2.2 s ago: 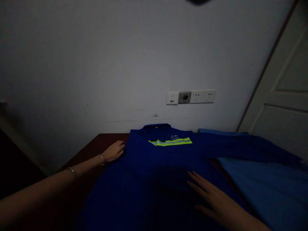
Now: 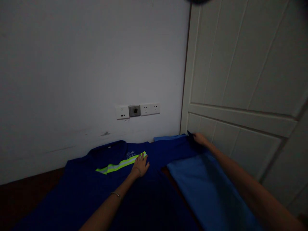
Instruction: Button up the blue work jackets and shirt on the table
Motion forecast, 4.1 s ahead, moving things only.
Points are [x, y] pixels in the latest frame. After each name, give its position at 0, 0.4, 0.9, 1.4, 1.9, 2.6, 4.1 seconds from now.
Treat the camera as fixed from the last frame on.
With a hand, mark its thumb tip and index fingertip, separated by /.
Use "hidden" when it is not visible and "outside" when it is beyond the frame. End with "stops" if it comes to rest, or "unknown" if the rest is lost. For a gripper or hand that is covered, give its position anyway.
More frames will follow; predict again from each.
dark blue work jacket with reflective stripe: [128, 196] [124, 202] [118, 217] [119, 213] stops
left hand: [149, 163]/[147, 156] [141, 148]/[142, 148] [93, 140]/[100, 144] [7, 223]/outside outside outside outside
right hand: [193, 136]/[190, 136] [184, 109]/[186, 112] [136, 87]/[140, 93] unknown

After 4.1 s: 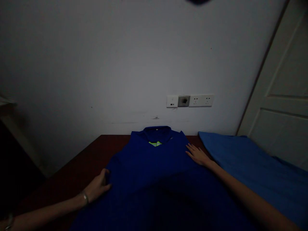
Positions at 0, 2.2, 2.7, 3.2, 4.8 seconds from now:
dark blue work jacket with reflective stripe: [160, 178] [159, 228] [161, 154] [160, 153] [159, 150]
left hand: [114, 185]/[112, 175] [54, 210]/[73, 190] [115, 128]/[115, 126] [128, 133]/[128, 129] [111, 161]/[104, 168]
right hand: [186, 153]/[186, 146] outside [204, 130]/[203, 129] [190, 134]/[189, 133] unknown

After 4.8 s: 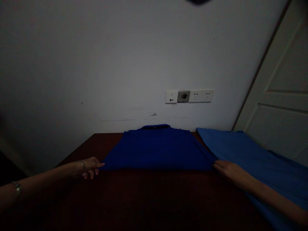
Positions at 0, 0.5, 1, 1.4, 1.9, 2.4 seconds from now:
dark blue work jacket with reflective stripe: [158, 149] [161, 168] [163, 177] [159, 172] stops
left hand: [106, 163]/[98, 171] [100, 190]/[90, 192] [121, 154]/[120, 155] [141, 140]/[141, 136] [143, 135]/[143, 135] [132, 139]/[130, 140]

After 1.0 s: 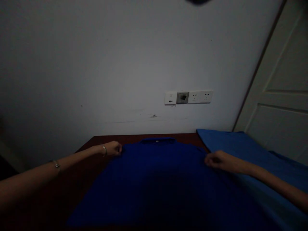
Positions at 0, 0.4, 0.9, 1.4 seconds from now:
dark blue work jacket with reflective stripe: [163, 180] [159, 174] stops
left hand: [120, 156]/[119, 157] [141, 142]/[141, 138] [143, 137]/[143, 137] [132, 141]/[130, 142]
right hand: [209, 166]/[208, 168] [174, 141]/[175, 141] [173, 136]/[173, 138] [180, 143]/[180, 140]

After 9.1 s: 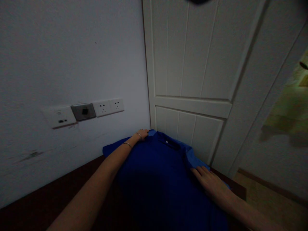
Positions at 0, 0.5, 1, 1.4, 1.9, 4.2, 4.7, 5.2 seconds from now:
dark blue work jacket with reflective stripe: [160, 180] [163, 176] [169, 178] [166, 171] [177, 180] hidden hidden [160, 177]
left hand: [145, 140]/[147, 138] [138, 132]/[140, 132] [120, 120]/[124, 120] [109, 107]/[114, 106] [116, 104]/[118, 102] unknown
right hand: [204, 180]/[190, 172] [204, 176]/[192, 161] [205, 187]/[189, 150] [198, 212]/[178, 136] [220, 215]/[196, 126] unknown

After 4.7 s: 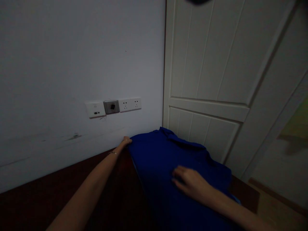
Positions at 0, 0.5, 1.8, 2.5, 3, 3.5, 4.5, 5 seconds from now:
dark blue work jacket with reflective stripe: hidden [171, 169] [178, 177] [174, 173] [172, 171] [179, 164] [180, 172] [181, 176]
right hand: [177, 182]/[174, 181] [187, 134]/[186, 134] [226, 194]/[223, 187] [231, 202]/[223, 189] unknown

